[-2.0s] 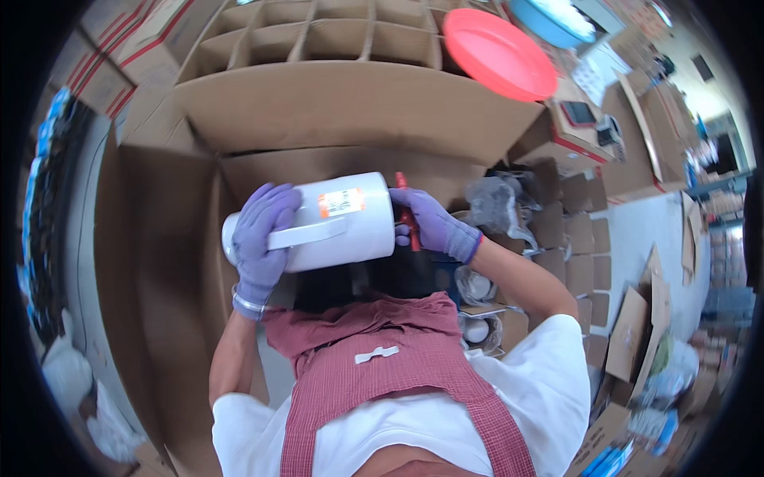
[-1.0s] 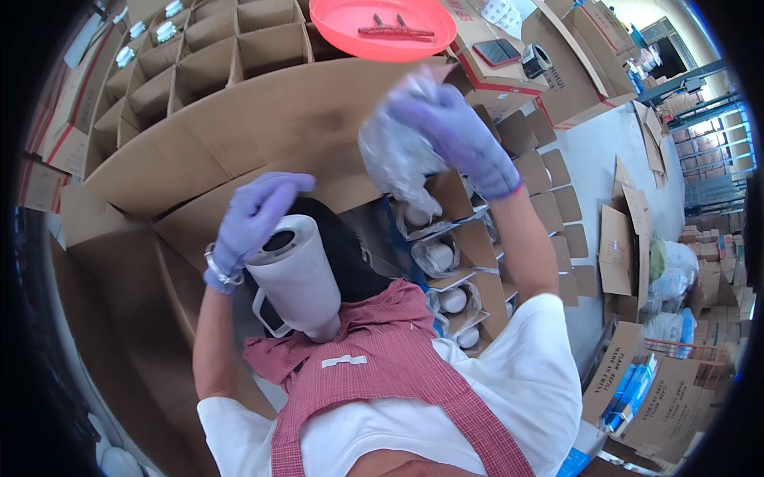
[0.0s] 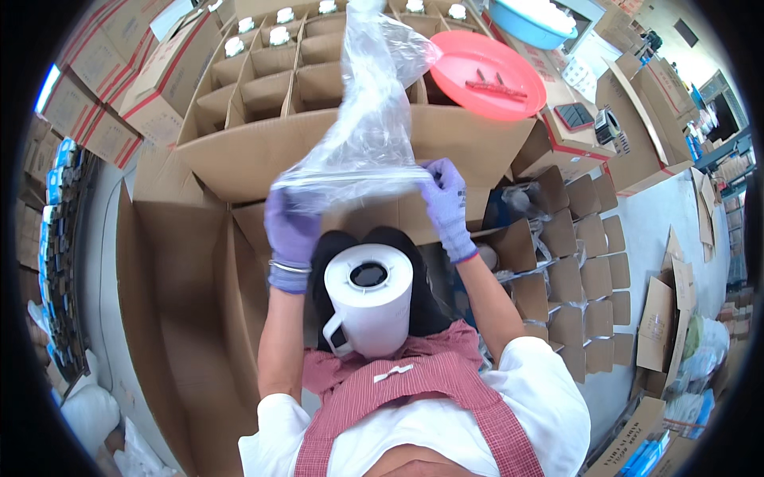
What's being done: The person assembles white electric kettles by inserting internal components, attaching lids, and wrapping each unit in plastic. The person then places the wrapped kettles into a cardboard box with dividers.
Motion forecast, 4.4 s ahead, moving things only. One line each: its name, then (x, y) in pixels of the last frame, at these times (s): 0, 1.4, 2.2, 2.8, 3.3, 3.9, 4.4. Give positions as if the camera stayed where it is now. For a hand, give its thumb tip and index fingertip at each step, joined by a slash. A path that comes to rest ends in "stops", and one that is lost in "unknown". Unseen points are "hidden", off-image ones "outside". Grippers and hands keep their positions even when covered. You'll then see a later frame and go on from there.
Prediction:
large open JIUJIUSHIHUI carton: (189, 322) (189, 322) (170, 343) (242, 440) hidden hidden outside
left hand: (308, 195)/(311, 179) (489, 320)/(499, 311) (251, 359)/(235, 356) outside (268, 420)/(260, 415) (362, 263)/(356, 268) (371, 255)/(368, 262)
right hand: (411, 181)/(413, 172) (593, 273)/(609, 264) (583, 196)/(581, 190) (584, 204)/(584, 194) (564, 206)/(563, 199) (421, 336)/(423, 334) (397, 396)/(397, 395)

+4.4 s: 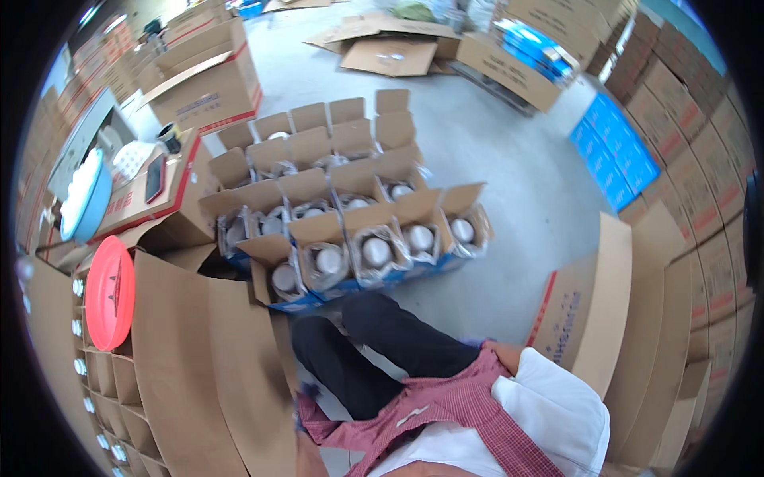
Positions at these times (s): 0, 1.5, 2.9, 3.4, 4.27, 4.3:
large open JIUJIUSHIHUI carton: (621, 334) (621, 334) (615, 343) (607, 247) (595, 217) (595, 217)
small low stool: hidden (426, 372) (446, 348) stops
blue kettle box: (463, 231) (463, 231) (463, 231) (463, 231) (495, 265) (498, 265)
left hand: (301, 380)/(309, 381) (423, 338)/(417, 344) (460, 288)/(466, 287) (456, 281)/(452, 272) (486, 255)/(469, 235) (489, 256)/(475, 238)
right hand: (448, 340)/(449, 338) (433, 343)/(433, 342) (626, 275)/(646, 278) (568, 183)/(576, 175) (482, 305)/(476, 283) (483, 300)/(478, 280)

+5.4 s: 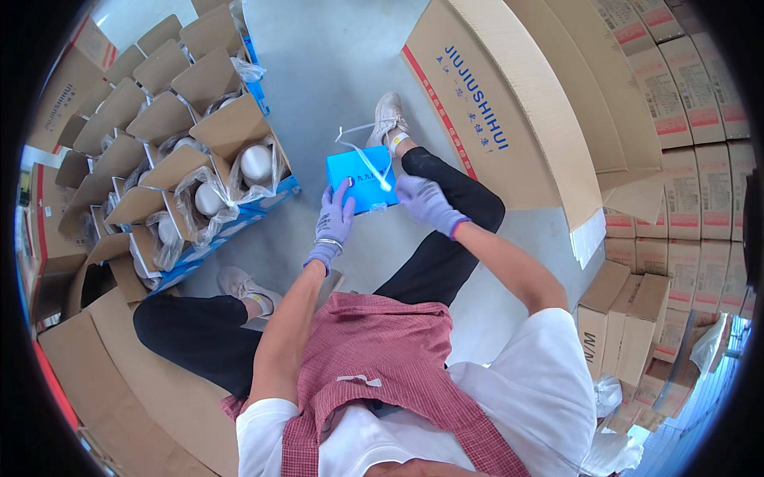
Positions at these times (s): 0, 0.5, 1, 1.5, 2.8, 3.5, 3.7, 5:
thin white plastic strip: (365, 159) (531, 55) hidden hidden hidden hidden hidden hidden
blue kettle box: (362, 180) (352, 184) (324, 230) (340, 226) stops
blue kettle box: (255, 166) (255, 166) (265, 162) (299, 163) (303, 168) (310, 180) stops
blue kettle box: (224, 105) (224, 105) (224, 105) (224, 105) (224, 105) (247, 122) (285, 125) (283, 124)
left hand: (361, 209)/(342, 178) (353, 194)/(332, 191) (315, 244)/(311, 241) (291, 177)/(256, 159) (303, 197)/(288, 193) (255, 179)/(258, 179) (259, 140)/(254, 142) (294, 149)/(277, 126)
right hand: (403, 188)/(403, 183) (483, 97)/(498, 74) (295, 168)/(306, 147) (319, 202)/(306, 176) (320, 164)/(330, 151) (285, 126)/(293, 112) (317, 136)/(320, 110) (317, 141)/(307, 126)

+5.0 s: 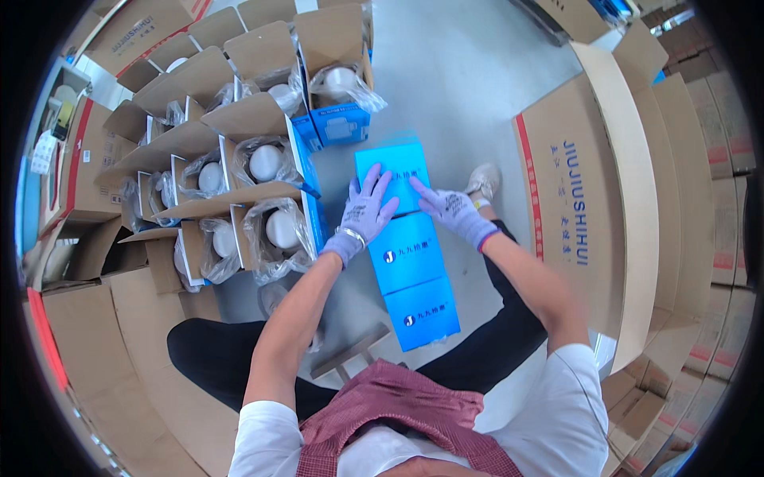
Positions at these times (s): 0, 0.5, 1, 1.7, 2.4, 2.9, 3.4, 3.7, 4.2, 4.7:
blue kettle box: (338, 88) (347, 82) (392, 109) (390, 112) (388, 120) stops
blue kettle box: hidden outside outside outside (361, 45) (387, 61) (391, 58) (383, 64) (376, 69) (376, 69)
blue kettle box: (282, 229) (282, 229) (282, 229) (282, 229) (282, 229) (282, 229) (282, 229) (282, 229) (282, 229) (323, 276)
left hand: (394, 204)/(382, 171) (338, 140)/(330, 140) (362, 95)/(332, 79) (387, 147)/(383, 113) (338, 83)/(333, 84) (350, 33)/(323, 21) (381, 85)/(368, 58) (384, 93)/(361, 68) (365, 324)/(370, 305) (303, 275)/(290, 257)
right hand: (420, 204)/(413, 182) (376, 115)/(380, 108) (389, 144)/(375, 117) (413, 147)/(412, 129) (388, 78)/(389, 73) (367, 73)/(366, 62) (406, 75)/(404, 65) (408, 89)/(401, 82) (323, 227)/(331, 176) (347, 281)/(354, 245)

